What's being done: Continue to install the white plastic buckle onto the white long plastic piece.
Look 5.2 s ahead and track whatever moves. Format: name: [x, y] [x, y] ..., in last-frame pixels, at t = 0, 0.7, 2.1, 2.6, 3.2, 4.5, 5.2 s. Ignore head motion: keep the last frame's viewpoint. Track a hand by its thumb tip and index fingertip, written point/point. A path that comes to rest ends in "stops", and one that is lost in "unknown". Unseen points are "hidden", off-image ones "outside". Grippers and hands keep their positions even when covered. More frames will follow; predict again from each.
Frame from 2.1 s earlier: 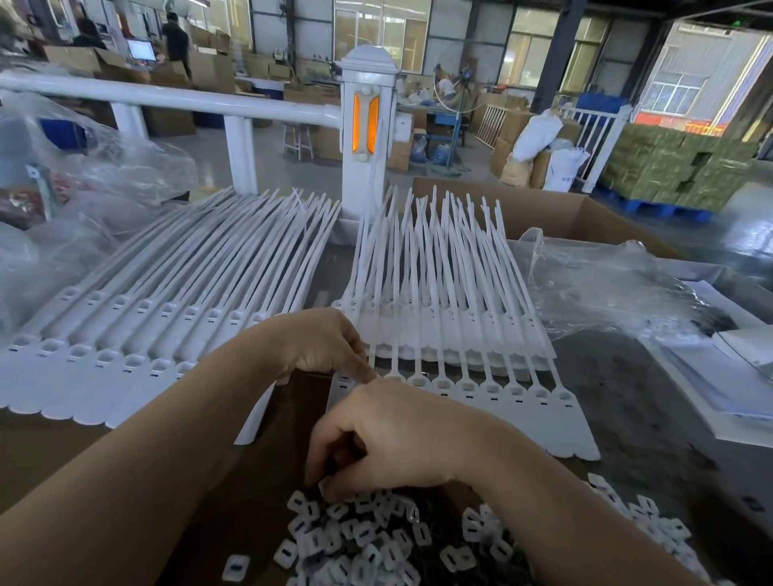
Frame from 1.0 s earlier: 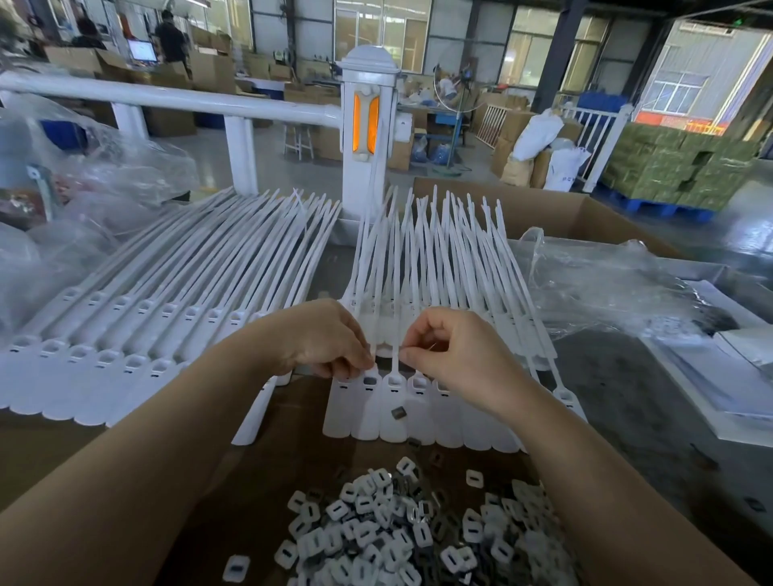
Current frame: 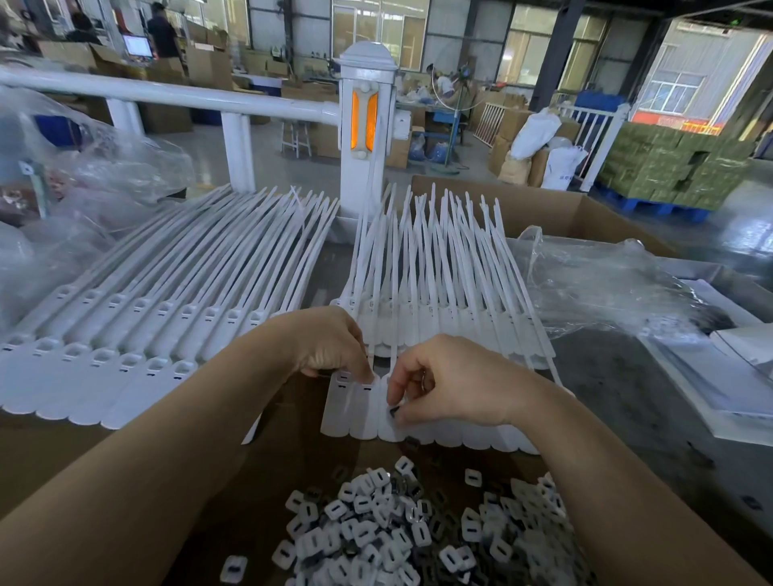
left hand: [376, 377]/[364, 366] [371, 376]/[362, 371] [398, 350]/[391, 366] [402, 372]/[388, 374] [418, 366]/[410, 364] [402, 367]/[401, 371] [402, 378]/[387, 372]
right hand: [386, 423]/[388, 405] [335, 468]/[311, 461] [396, 354]/[404, 339] [415, 336]/[415, 336] [421, 336]/[419, 340] [425, 336]/[421, 338] [419, 340]/[416, 341]

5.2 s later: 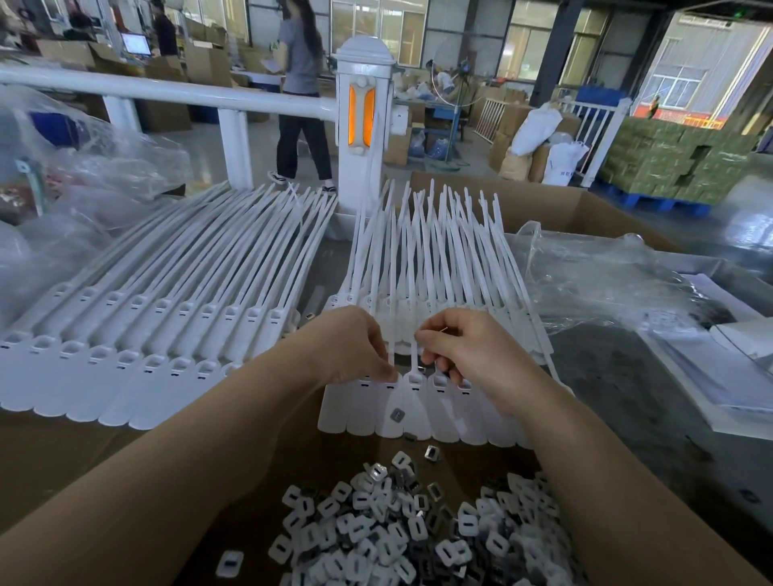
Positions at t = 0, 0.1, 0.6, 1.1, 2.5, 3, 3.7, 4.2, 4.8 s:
strip of joined white plastic seal ties: [447, 364] [447, 364] [437, 357] stops
small metal clip: hidden hidden hidden [391, 480] [405, 347] [405, 369] stops
left hand: [399, 373]/[385, 367] [398, 374]/[383, 365] [386, 366]/[372, 361] [388, 366]/[372, 364] [406, 352]/[398, 357] [388, 352]/[383, 356] [391, 358]/[388, 362] stops
right hand: [417, 335]/[413, 336] [402, 355]/[401, 353] [385, 458]/[377, 446] [389, 476]/[379, 469] [404, 339]/[402, 344] [407, 355]/[408, 370] [402, 363]/[400, 365] [404, 368]/[395, 372] [414, 364]/[401, 367]

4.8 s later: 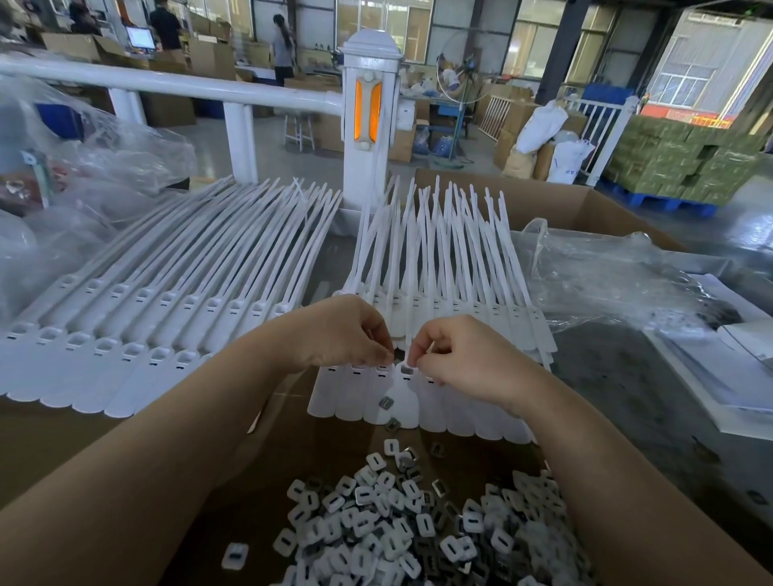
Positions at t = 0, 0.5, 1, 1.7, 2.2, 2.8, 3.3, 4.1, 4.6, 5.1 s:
white plastic buckle: [391, 447] [391, 448] [395, 453] [423, 339] [416, 345] [409, 366] hidden hidden hidden hidden
left hand: [397, 357]/[395, 359] [396, 462]/[406, 438] [401, 453]/[392, 439] [420, 343]/[422, 338] [412, 333]/[410, 341] [412, 356]/[405, 360] [413, 358]/[406, 362] [403, 357]/[392, 355] [395, 352]/[387, 354] [395, 352]/[387, 353]
right hand: [418, 360]/[405, 363] [416, 349]/[410, 355] [416, 351]/[411, 357] [418, 336]/[415, 339] [419, 340]/[415, 339] [431, 334]/[425, 337] [430, 333]/[425, 336] [403, 427]/[396, 417] [382, 431]/[374, 417] [382, 430]/[374, 418]

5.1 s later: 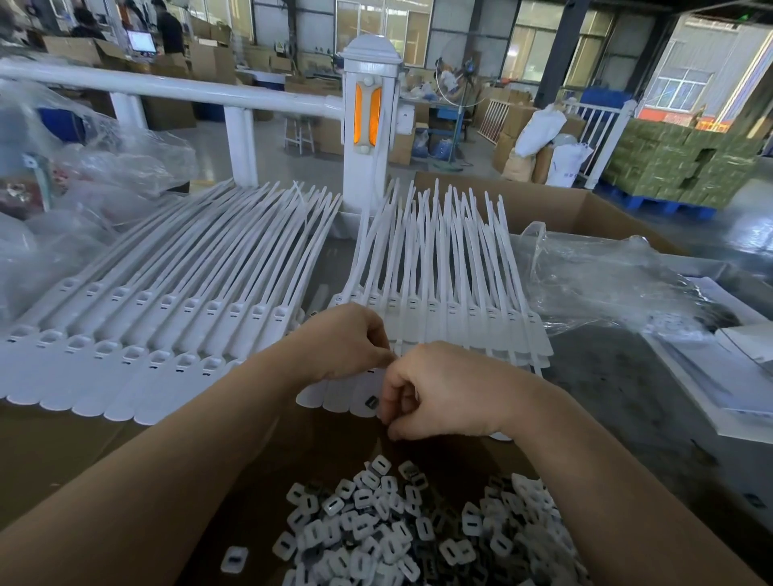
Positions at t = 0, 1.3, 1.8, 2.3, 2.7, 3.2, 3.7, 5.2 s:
small dark metal clip: [372, 402] [367, 414] [369, 416] stops
small metal clip: hidden hidden hidden [462, 469] [416, 340] [418, 335] [413, 355] [406, 348]
right hand: [382, 434]/[374, 421] [373, 408]/[367, 401] [424, 343]/[418, 344] [433, 332]/[425, 331] [415, 347]/[417, 335] [421, 324]/[419, 331] [416, 355]/[413, 360] [429, 343]/[430, 343]

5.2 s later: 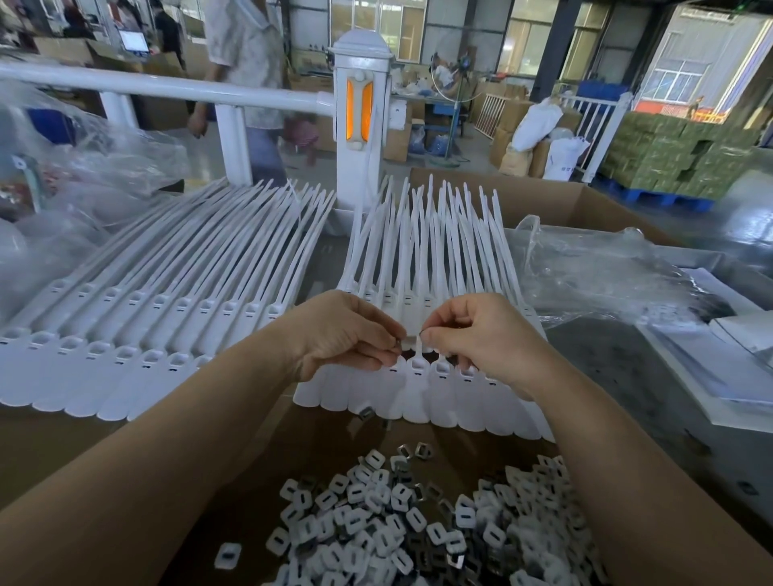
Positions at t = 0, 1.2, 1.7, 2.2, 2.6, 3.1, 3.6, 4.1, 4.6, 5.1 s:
small metal clip: [400, 343] [408, 344] [415, 340] [417, 368] [417, 368] [417, 368] hidden hidden hidden hidden
white plastic buckle: hidden hidden hidden hidden hidden [381, 473] [405, 399] [410, 331] [405, 354] [402, 361]
left hand: [394, 348]/[402, 340] [399, 348]/[404, 337] [410, 347]/[414, 328] [408, 362]/[412, 354] [404, 366]/[412, 358] [372, 484]/[392, 455] [414, 399]/[417, 395] [404, 334]/[402, 318] [392, 352]/[412, 355] [389, 341]/[417, 360]
right hand: [423, 338]/[423, 338] [424, 334]/[419, 337] [420, 338]/[419, 344] [439, 367]/[452, 376] [444, 366]/[453, 373] [436, 341]/[446, 356] [435, 332]/[439, 348] [421, 337]/[421, 323] [406, 367]/[405, 352] [402, 378]/[396, 363]

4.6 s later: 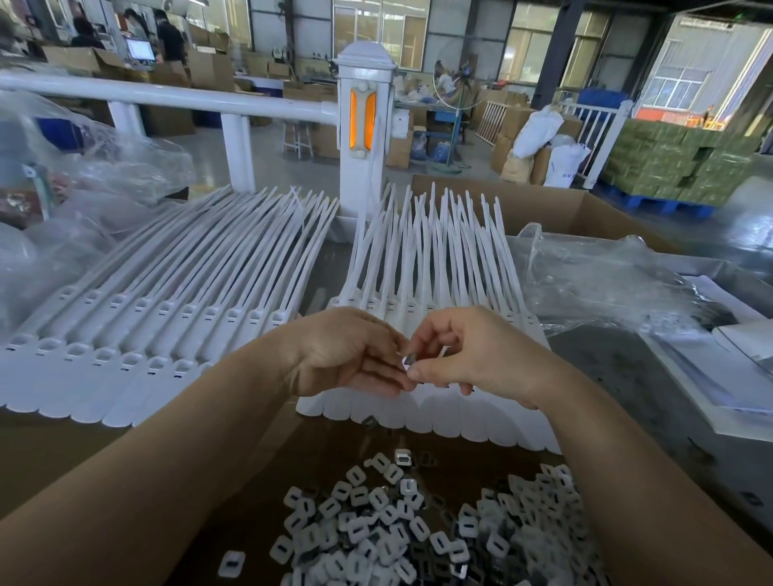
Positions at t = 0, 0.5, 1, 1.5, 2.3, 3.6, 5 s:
white plastic buckle: [408, 360] [406, 367] [415, 348] [409, 339] [408, 348] [419, 373] hidden
left hand: [395, 358]/[415, 362] [393, 347]/[421, 366] [382, 338]/[410, 338] [406, 342]/[409, 347] [402, 343]/[404, 342] [399, 366]/[419, 367] [403, 311]/[412, 331]
right hand: [410, 373]/[408, 359] [406, 385]/[400, 369] [412, 344]/[415, 346] [409, 343]/[411, 340] [420, 343]/[421, 349] [417, 362]/[424, 363] [401, 330]/[400, 325]

